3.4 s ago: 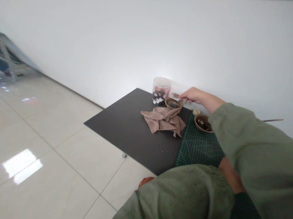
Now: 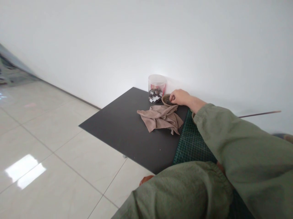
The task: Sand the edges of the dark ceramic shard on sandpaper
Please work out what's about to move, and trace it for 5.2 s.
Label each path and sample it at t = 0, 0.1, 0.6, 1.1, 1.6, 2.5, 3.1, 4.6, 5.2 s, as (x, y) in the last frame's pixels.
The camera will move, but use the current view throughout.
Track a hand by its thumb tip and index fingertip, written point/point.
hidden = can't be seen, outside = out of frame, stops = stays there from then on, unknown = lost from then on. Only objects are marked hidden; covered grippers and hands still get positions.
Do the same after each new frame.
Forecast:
right hand: (169, 102)/(170, 99) (169, 102)/(170, 99) (169, 101)/(170, 99) (188, 92)/(187, 93) unknown

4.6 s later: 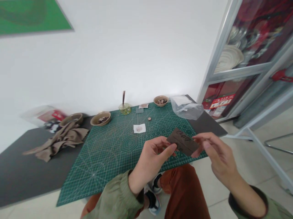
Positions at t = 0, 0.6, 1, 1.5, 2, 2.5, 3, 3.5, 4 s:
translucent plastic bag: (186, 108) (186, 108) (186, 108) (185, 102) (183, 101) (185, 101) (185, 101) (191, 105) (193, 105)
brown sandpaper square marked 320: (183, 142) (169, 151) hidden hidden hidden hidden hidden hidden hidden
left hand: (177, 145)/(174, 151) (163, 147)/(165, 149) (183, 116)/(182, 104) (183, 103)/(180, 105) (182, 102)/(181, 104) (182, 100)/(181, 102) (181, 100)/(181, 102) (184, 103)/(184, 104) (185, 103)/(184, 104)
right hand: (202, 142)/(195, 139) (172, 153)/(176, 158) (200, 115)/(198, 114) (191, 110)/(185, 107) (183, 106)/(181, 104) (180, 105)/(182, 104) (180, 103)/(178, 101) (188, 110)/(185, 107) (188, 108)/(189, 109)

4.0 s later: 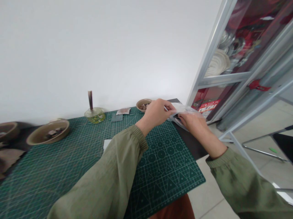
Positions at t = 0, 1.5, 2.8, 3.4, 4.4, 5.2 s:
translucent plastic bag: (185, 113) (183, 114) (177, 120) stops
brown sandpaper square marked 320: hidden hidden (187, 128) (142, 173) (127, 168) (128, 160)
blue rectangular sandpaper piece: hidden hidden hidden hidden (144, 157) (170, 146)
light blue sandpaper square: hidden hidden hidden hidden (139, 170) (142, 160)
left hand: (175, 111)/(175, 113) (173, 112)/(175, 112) (183, 140)/(187, 113) (137, 204)/(140, 164) (119, 170)/(115, 170) (117, 160)/(118, 151)
right hand: (179, 117)/(179, 117) (167, 118)/(167, 111) (200, 132)/(200, 132) (152, 178)/(154, 171) (158, 165)/(160, 157) (173, 152)/(176, 149)

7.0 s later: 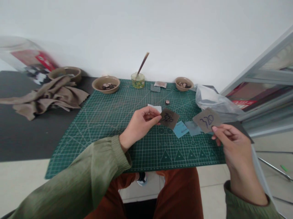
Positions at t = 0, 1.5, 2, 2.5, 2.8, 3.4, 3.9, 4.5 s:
brown sandpaper square marked 320: (206, 120) (176, 129) (180, 130) (180, 130) (180, 130) (180, 130) (180, 130) (177, 131)
brown sandpaper square marked 320: (168, 119) (177, 137) hidden hidden hidden hidden (178, 136) (178, 136)
blue rectangular sandpaper piece: (206, 128) (206, 128) (203, 128) (204, 129) (219, 125) (218, 152) (169, 125) (153, 126)
left hand: (164, 118)/(160, 117) (168, 131)/(170, 127) (181, 135)/(189, 129) (189, 136)/(196, 130) (192, 135)/(199, 127) (197, 145)/(204, 149) (163, 133)/(157, 132) (147, 132)/(144, 129)
right hand: (212, 127)/(215, 128) (204, 132)/(208, 125) (203, 132)/(204, 121) (203, 133)/(205, 129) (215, 130)/(219, 131) (221, 143)/(223, 147) (193, 135)/(194, 130) (181, 131)/(187, 119)

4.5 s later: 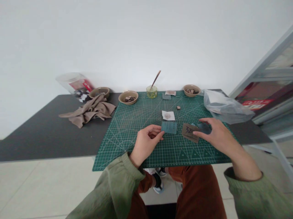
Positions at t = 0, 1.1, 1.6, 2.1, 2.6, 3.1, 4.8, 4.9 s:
brown sandpaper square marked 320: (190, 132) (208, 129) (209, 127) (211, 125) (215, 133) (203, 131) (220, 121) (213, 123)
brown sandpaper square marked 320: (192, 135) (192, 135) (194, 133) (189, 127) (179, 123) (194, 126) (195, 119) (197, 119)
blue rectangular sandpaper piece: (169, 127) (168, 128) (162, 129) stops
light blue sandpaper square: (195, 127) (195, 127) (195, 127) (195, 127) (195, 127) hidden (235, 117) (228, 119)
left hand: (165, 132)/(162, 131) (163, 130)/(161, 127) (194, 139)/(190, 130) (184, 124)/(183, 123) (175, 117)/(175, 115) (194, 129)/(190, 121) (196, 121)/(194, 120) (197, 119)/(197, 119)
right hand: (194, 132)/(198, 121) (212, 129)/(212, 128) (214, 126)/(215, 130) (215, 127)/(215, 125) (219, 129)/(215, 129) (202, 130)/(203, 121) (226, 119)/(224, 120) (219, 120)/(218, 125)

